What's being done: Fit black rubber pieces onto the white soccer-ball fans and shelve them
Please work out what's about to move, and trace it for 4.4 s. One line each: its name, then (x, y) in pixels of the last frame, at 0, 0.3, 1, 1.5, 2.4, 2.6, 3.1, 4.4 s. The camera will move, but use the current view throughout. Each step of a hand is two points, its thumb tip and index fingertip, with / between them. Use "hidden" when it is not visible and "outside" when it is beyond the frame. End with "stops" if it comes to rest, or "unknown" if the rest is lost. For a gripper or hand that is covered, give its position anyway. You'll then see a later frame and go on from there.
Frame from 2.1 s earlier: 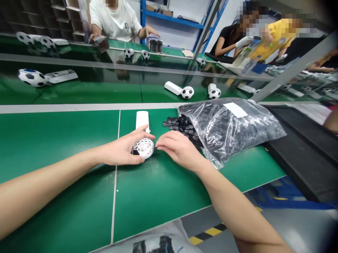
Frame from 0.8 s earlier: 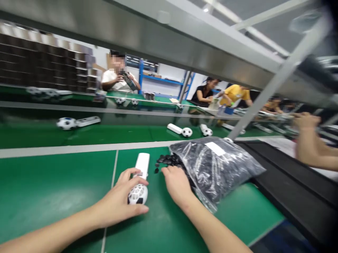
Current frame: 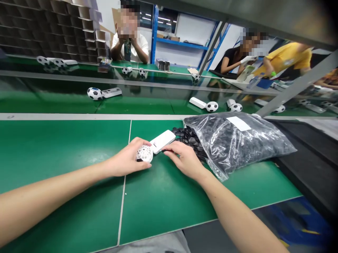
white soccer-ball fan: (152, 148) (155, 150) (154, 147) (153, 144) (147, 83) stops
black rubber piece: (163, 151) (157, 157) (152, 160) (146, 154) hidden hidden hidden hidden
left hand: (150, 164)/(151, 147) (147, 164)/(153, 150) (152, 163)/(154, 151) (147, 155)/(149, 145) (138, 113)/(135, 111) (136, 112)/(132, 111) (136, 116)/(134, 114) (137, 112)/(136, 109)
right hand: (166, 153)/(161, 150) (161, 159)/(155, 158) (153, 160)/(155, 160) (155, 156)/(159, 156) (154, 165)/(157, 166) (156, 165)/(158, 165) (156, 165)/(159, 166) (174, 151)/(175, 149)

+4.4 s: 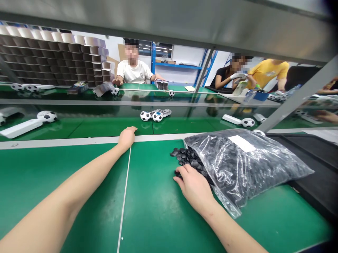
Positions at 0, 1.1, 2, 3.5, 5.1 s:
white soccer-ball fan: (4, 116) (4, 116) (4, 116) (4, 116) (56, 129)
left hand: (138, 133)/(137, 129) (130, 130)/(134, 124) (129, 134)/(131, 123) (129, 128)/(131, 127) (72, 142)/(78, 136)

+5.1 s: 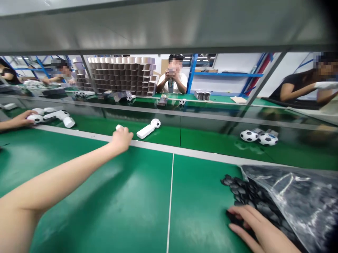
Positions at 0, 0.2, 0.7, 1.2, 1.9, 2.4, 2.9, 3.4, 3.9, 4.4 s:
white soccer-ball fan: (120, 129) (134, 153) (170, 161) (173, 154) (201, 184) (217, 210) (218, 212) (219, 212) (215, 210) (216, 213)
black rubber piece: hidden hidden (233, 220) (234, 219) (235, 223) (235, 213) (227, 227) (220, 223) (216, 217) hidden
left hand: (126, 142)/(130, 137) (147, 170)/(154, 158) (183, 201)/(198, 189) (183, 163)/(189, 146) (210, 187)/(201, 168) (215, 225)/(221, 191) (227, 237)/(220, 196) (223, 228)/(220, 201) (219, 227)/(214, 184) (226, 231)/(220, 196)
right hand: (232, 224)/(227, 211) (231, 222)/(227, 212) (236, 226)/(230, 217) (237, 225)/(233, 218) (238, 226)/(241, 231) (242, 218)/(232, 213) (230, 233)/(230, 235) (223, 227)/(226, 204) (232, 221)/(232, 204) (223, 223)/(221, 199)

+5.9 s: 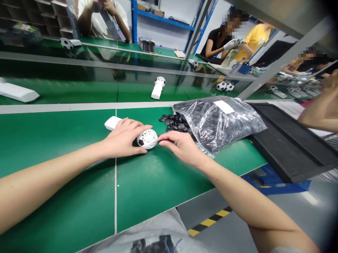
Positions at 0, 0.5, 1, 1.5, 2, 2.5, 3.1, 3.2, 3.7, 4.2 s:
white soccer-ball fan: (139, 136) (140, 135) (141, 134) (139, 131) (136, 134) (137, 130) (144, 129) (144, 130) (128, 132) (121, 134)
black rubber piece: (141, 143) (140, 143) (141, 143) (142, 146) (133, 148) hidden hidden hidden hidden hidden
black rubber piece: (159, 143) (150, 146) (152, 145) hidden hidden hidden hidden hidden hidden hidden
black rubber piece: hidden hidden hidden hidden hidden hidden hidden hidden (160, 132) (146, 139)
left hand: (147, 151)/(152, 128) (154, 153)/(150, 129) (155, 147)/(152, 132) (149, 150)/(149, 130) (141, 155)/(149, 134) (145, 147)/(149, 137) (146, 147)/(150, 137) (145, 150)/(151, 138) (126, 152)/(140, 139) (122, 152)/(136, 133)
right hand: (161, 143)/(156, 141) (156, 146)/(149, 147) (151, 145)/(150, 130) (160, 137)/(158, 137) (151, 147)/(151, 146) (142, 148)/(148, 144) (165, 120)/(164, 121) (164, 121)/(164, 122) (161, 133)/(160, 134) (149, 138)/(147, 139)

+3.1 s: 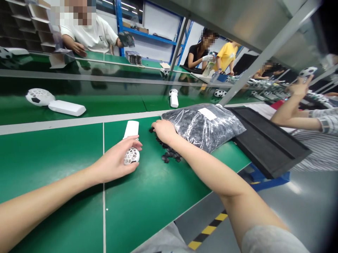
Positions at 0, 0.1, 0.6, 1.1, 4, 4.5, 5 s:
white soccer-ball fan: (132, 146) (131, 147) (114, 152) (106, 154) (97, 109) stops
white soccer-ball fan: hidden hidden outside outside (84, 168) (121, 169) (133, 167)
black rubber piece: hidden hidden (150, 143) (136, 152) hidden hidden hidden
black rubber piece: hidden hidden hidden hidden (163, 156) (163, 155) (149, 167)
left hand: (136, 161)/(140, 149) (135, 164)/(141, 151) (115, 169)/(130, 154) (110, 170)/(125, 148) (90, 181)/(99, 161) (133, 180)/(122, 159) (144, 178)/(142, 148)
right hand: (155, 130)/(155, 130) (154, 131)/(154, 132) (151, 144)/(150, 145) (139, 151)/(137, 153) (163, 158)/(161, 155) (162, 157)/(163, 155) (152, 168)/(147, 169)

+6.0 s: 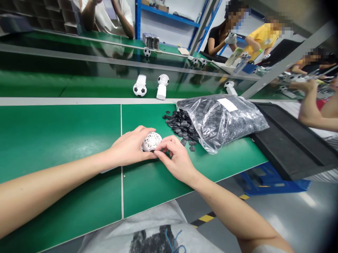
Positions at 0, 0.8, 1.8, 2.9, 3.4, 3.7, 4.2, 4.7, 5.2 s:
white soccer-ball fan: (149, 143) (148, 144) (139, 141) (138, 138) (138, 139) (137, 140) (139, 140) (138, 139) (138, 129)
black rubber piece: (154, 150) (152, 151) (138, 148) (137, 146) (134, 151) hidden hidden hidden hidden
black rubber piece: hidden hidden (162, 143) (150, 148) (140, 152) (135, 153) (132, 153) (132, 152) hidden
black rubber piece: hidden hidden hidden hidden hidden (172, 133) (153, 152) (158, 148) (153, 155)
left hand: (158, 154)/(156, 131) (154, 154)/(155, 131) (137, 149)/(153, 131) (152, 152)/(152, 135) (145, 157)/(152, 136) (139, 156)/(150, 138) (133, 158)/(150, 139) (147, 157)/(150, 139) (152, 155)/(152, 157)
right hand: (158, 152)/(156, 152) (167, 139)/(169, 136) (164, 145)/(157, 143) (149, 149)/(155, 146) (176, 133)/(175, 132) (171, 135)/(169, 134) (153, 155)/(150, 152) (155, 151)/(153, 148) (152, 153)/(156, 152)

